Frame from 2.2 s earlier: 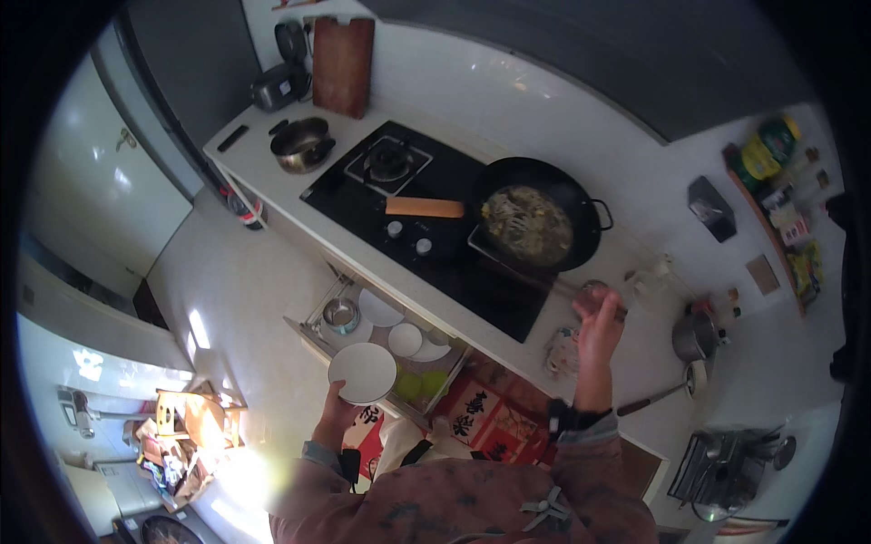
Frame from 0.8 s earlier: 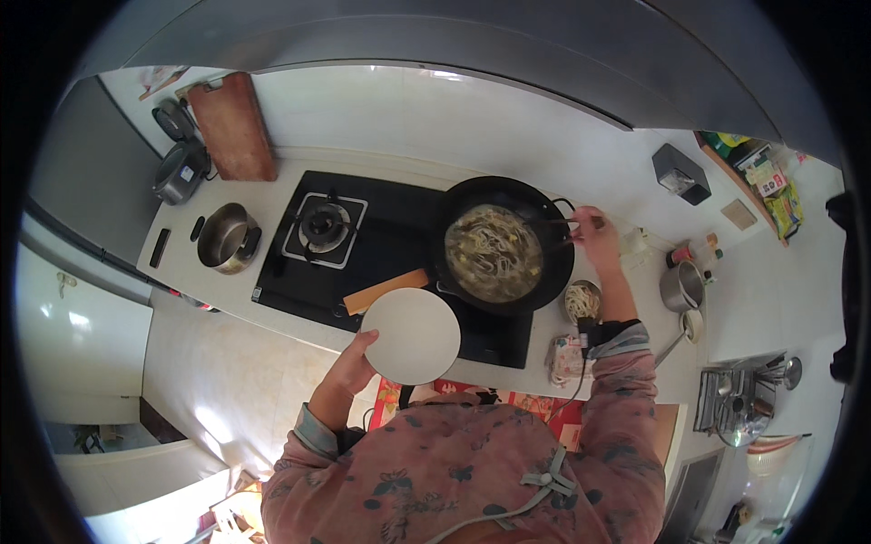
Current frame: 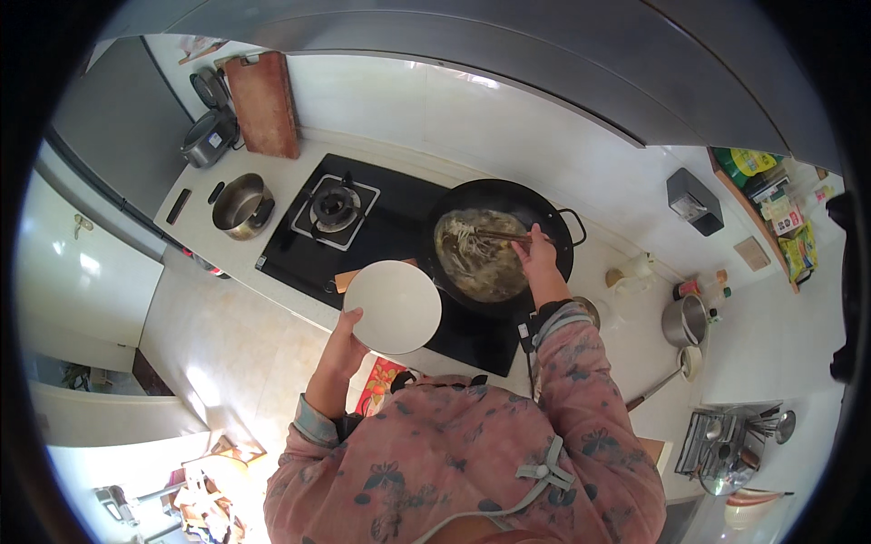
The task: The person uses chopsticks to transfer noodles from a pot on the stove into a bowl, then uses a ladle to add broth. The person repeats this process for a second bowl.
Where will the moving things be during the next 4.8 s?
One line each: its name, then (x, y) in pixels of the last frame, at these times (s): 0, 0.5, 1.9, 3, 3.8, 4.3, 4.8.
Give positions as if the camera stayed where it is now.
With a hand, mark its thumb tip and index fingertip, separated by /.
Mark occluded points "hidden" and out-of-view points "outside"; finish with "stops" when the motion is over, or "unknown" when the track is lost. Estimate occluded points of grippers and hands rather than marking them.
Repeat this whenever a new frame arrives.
white ceramic bowl: (392, 307) (391, 301) (459, 249) (493, 231) (486, 233) (491, 236) (442, 217)
pair of long brown chopsticks: (506, 237) (496, 231) (567, 208) (606, 161) (565, 264) (589, 224) (575, 258)
cooked noodles: (467, 242) (455, 235) (524, 215) (542, 187) (489, 244) (494, 246) (449, 224)
left hand: (357, 310)/(370, 294) (357, 303)/(369, 286) (434, 234)/(438, 237) (468, 207)/(477, 219) (458, 212)/(469, 219) (464, 214)/(475, 222) (406, 207)/(422, 208)
right hand: (536, 224)/(529, 233) (534, 228)/(526, 235) (616, 225)/(607, 229) (671, 175)/(662, 183) (600, 279)/(590, 277) (627, 213)/(617, 213) (594, 238)/(590, 241)

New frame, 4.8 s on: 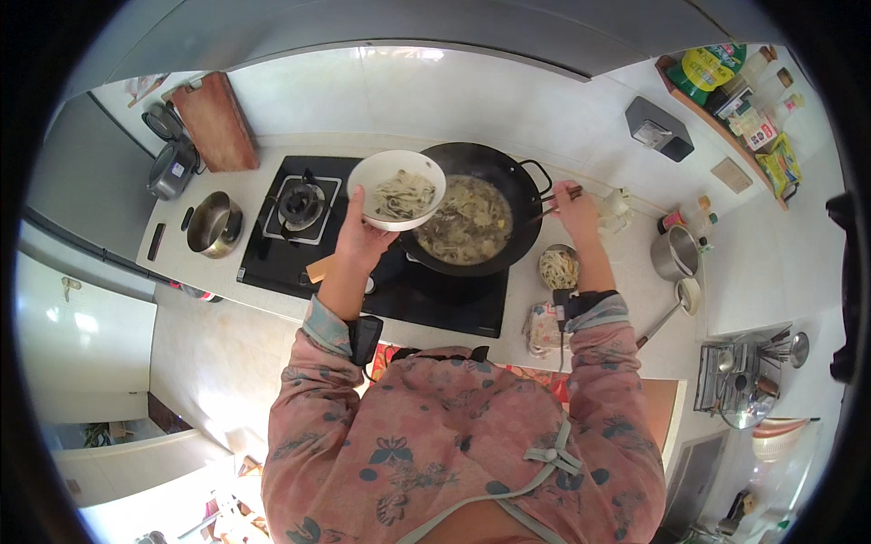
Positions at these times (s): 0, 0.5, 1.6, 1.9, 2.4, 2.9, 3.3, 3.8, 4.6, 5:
white ceramic bowl: (396, 190) (358, 208) (377, 215) (411, 211) (444, 201) (417, 194) (354, 201) (348, 218) (339, 223) (368, 217)
pair of long brown chopsticks: (542, 207) (472, 200) (502, 157) (530, 121) (556, 69) (566, 155) (464, 202) (500, 202) (458, 189) (486, 162)
cooked noodles: (403, 196) (367, 214) (379, 223) (414, 218) (447, 207) (420, 201) (360, 207) (353, 224) (344, 230) (371, 225)
left hand: (357, 188)/(377, 186) (317, 214)/(350, 204) (345, 216)/(360, 215) (383, 204)/(392, 208) (420, 186)/(432, 191) (382, 191)/(398, 189) (317, 211)/(336, 204) (312, 229)/(331, 219) (303, 233)/(322, 223) (339, 218)/(352, 215)
right hand: (556, 183)/(554, 187) (504, 183)/(498, 192) (549, 156)/(541, 162) (587, 128)/(578, 133) (631, 83)/(624, 88) (593, 134)/(586, 141) (471, 199)/(473, 196) (521, 181)/(518, 188) (505, 184)/(497, 191) (537, 163)/(529, 168)

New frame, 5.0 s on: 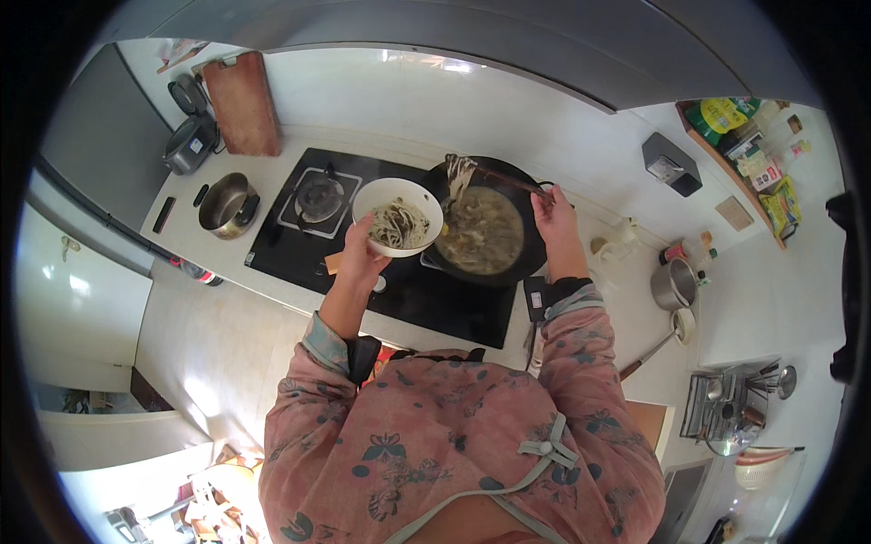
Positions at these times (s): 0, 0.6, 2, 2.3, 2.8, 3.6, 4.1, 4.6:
white ceramic bowl: (397, 218) (459, 209) (387, 207) (392, 212) (427, 209) (385, 212) (373, 220) (408, 219)
pair of long brown chopsticks: (510, 180) (582, 84) (477, 218) (509, 216) (574, 193) (510, 217) (482, 203) (530, 159)
cooked noodles: (399, 226) (460, 215) (390, 215) (394, 219) (427, 216) (390, 220) (377, 227) (408, 226)
left hand: (370, 214)/(380, 214) (437, 193)/(441, 201) (349, 209)/(373, 201) (358, 211)/(372, 206) (396, 205)/(407, 204) (352, 216)/(371, 210) (340, 227)/(354, 219) (379, 216)/(383, 216)
right hand: (558, 186)/(550, 191) (654, 108)/(645, 112) (494, 204)/(494, 208) (540, 204)/(538, 209) (615, 190)/(609, 193) (536, 204)/(532, 209) (524, 205)/(515, 209) (579, 168)/(570, 171)

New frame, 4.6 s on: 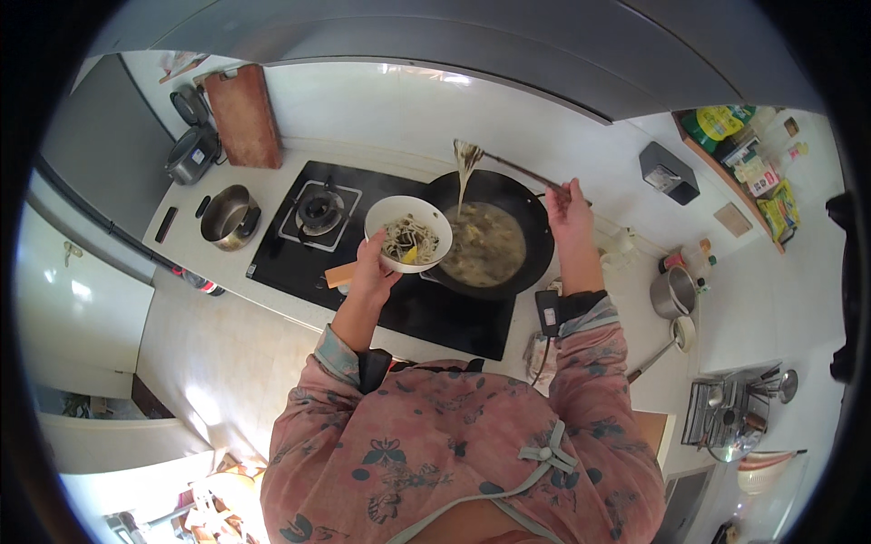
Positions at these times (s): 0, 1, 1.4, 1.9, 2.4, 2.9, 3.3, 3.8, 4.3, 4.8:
white ceramic bowl: (408, 234) (459, 223) (453, 227) (455, 229) (392, 226) (372, 241) (368, 245) (365, 248) (366, 250) (373, 250)
pair of long brown chopsticks: (528, 173) (537, 210) (559, 210) (513, 226) (553, 235) (536, 228) (506, 236) (486, 228) (531, 223) (500, 228)
cooked noodles: (408, 241) (460, 229) (453, 232) (455, 236) (398, 233) (379, 247) (375, 250) (372, 254) (373, 256) (379, 256)
left hand: (380, 232)/(384, 231) (425, 216)/(436, 218) (421, 220)/(431, 220) (426, 227)/(430, 224) (359, 234)/(376, 219) (335, 249)/(353, 231) (334, 255)/(352, 237) (331, 258)/(349, 239) (331, 259)/(350, 240) (336, 257)/(357, 239)
right hand: (577, 181)/(568, 184) (552, 208)/(551, 206) (581, 204)/(573, 205) (523, 226)/(522, 222) (564, 218)/(563, 219) (554, 205)/(549, 209) (530, 216)/(529, 223) (523, 218)/(516, 224) (566, 212)/(560, 216) (527, 213)/(522, 218)

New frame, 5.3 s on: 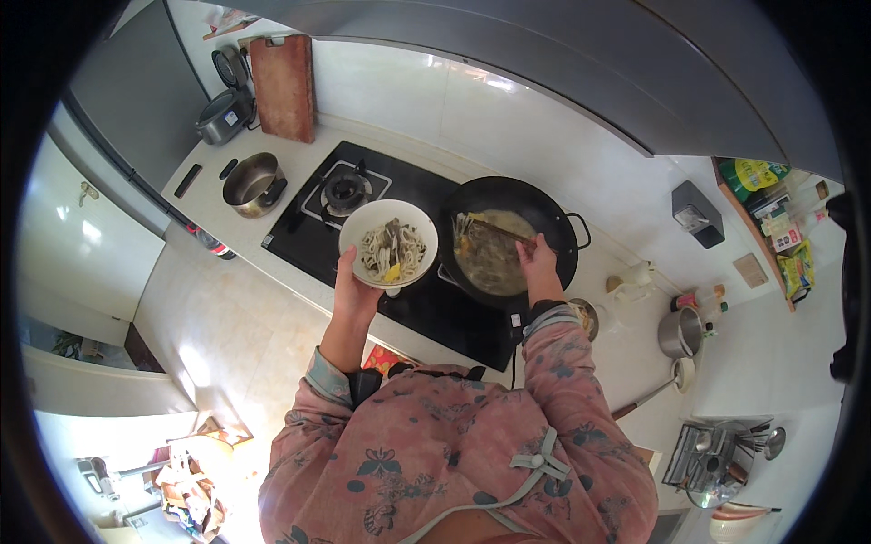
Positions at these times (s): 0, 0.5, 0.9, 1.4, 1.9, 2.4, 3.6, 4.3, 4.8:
white ceramic bowl: (388, 243) (414, 241) (461, 241) (493, 243) (489, 235) (489, 237) (385, 237) stops
pair of long brown chopsticks: (502, 231) (536, 209) (586, 177) (629, 136) (587, 232) (541, 267) (569, 253) (500, 232) (559, 258)
cooked noodles: (392, 250) (414, 249) (461, 248) (491, 248) (489, 242) (487, 245) (389, 245) stops
left hand: (352, 246)/(373, 232) (381, 238)/(397, 228) (435, 230)/(450, 226) (469, 228)/(477, 228) (457, 221)/(472, 221) (457, 224)/(473, 224) (348, 240)/(369, 227) stops
right hand: (541, 233)/(532, 236) (575, 218)/(568, 221) (636, 193)/(627, 197) (695, 168)/(684, 170) (607, 221)/(602, 225) (552, 267)/(551, 268) (578, 220)/(575, 222) (543, 231)/(536, 236) (582, 235)/(577, 240)

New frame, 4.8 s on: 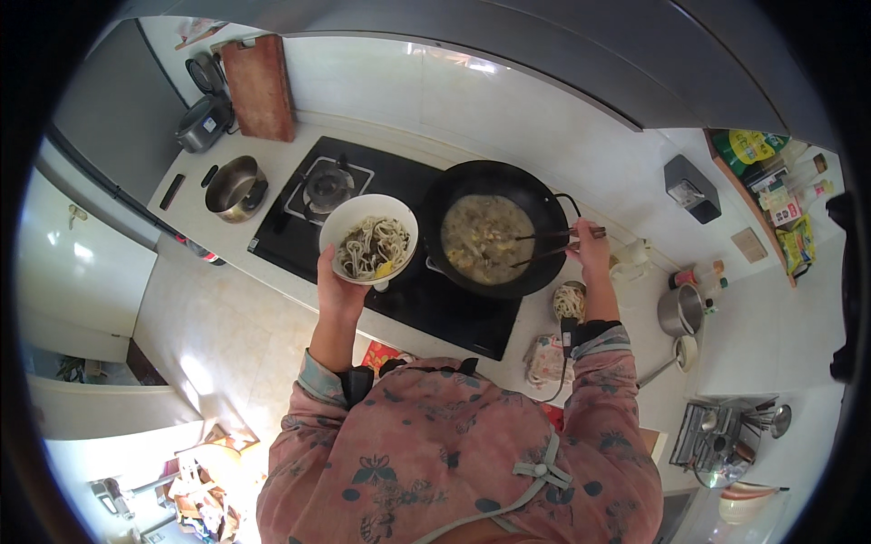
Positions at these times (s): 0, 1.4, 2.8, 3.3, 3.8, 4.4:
white ceramic bowl: (369, 239) (376, 235) (455, 225) (429, 211) (410, 222) (419, 217)
pair of long brown chopsticks: (555, 243) (499, 224) (575, 118) (538, 242) (517, 260) (535, 262)
cooked noodles: (373, 248) (379, 244) (454, 234) (430, 220) (412, 230) (420, 225)
left hand: (331, 246)/(354, 230) (336, 238)/(358, 225) (425, 210)/(441, 210) (394, 206)/(412, 200) (374, 217)/(391, 212) (381, 211)/(396, 206)
right hand: (578, 219)/(573, 225) (529, 209)/(524, 216) (661, 132)/(648, 138) (564, 229)/(564, 232) (529, 251)/(530, 254) (560, 247)/(557, 248)

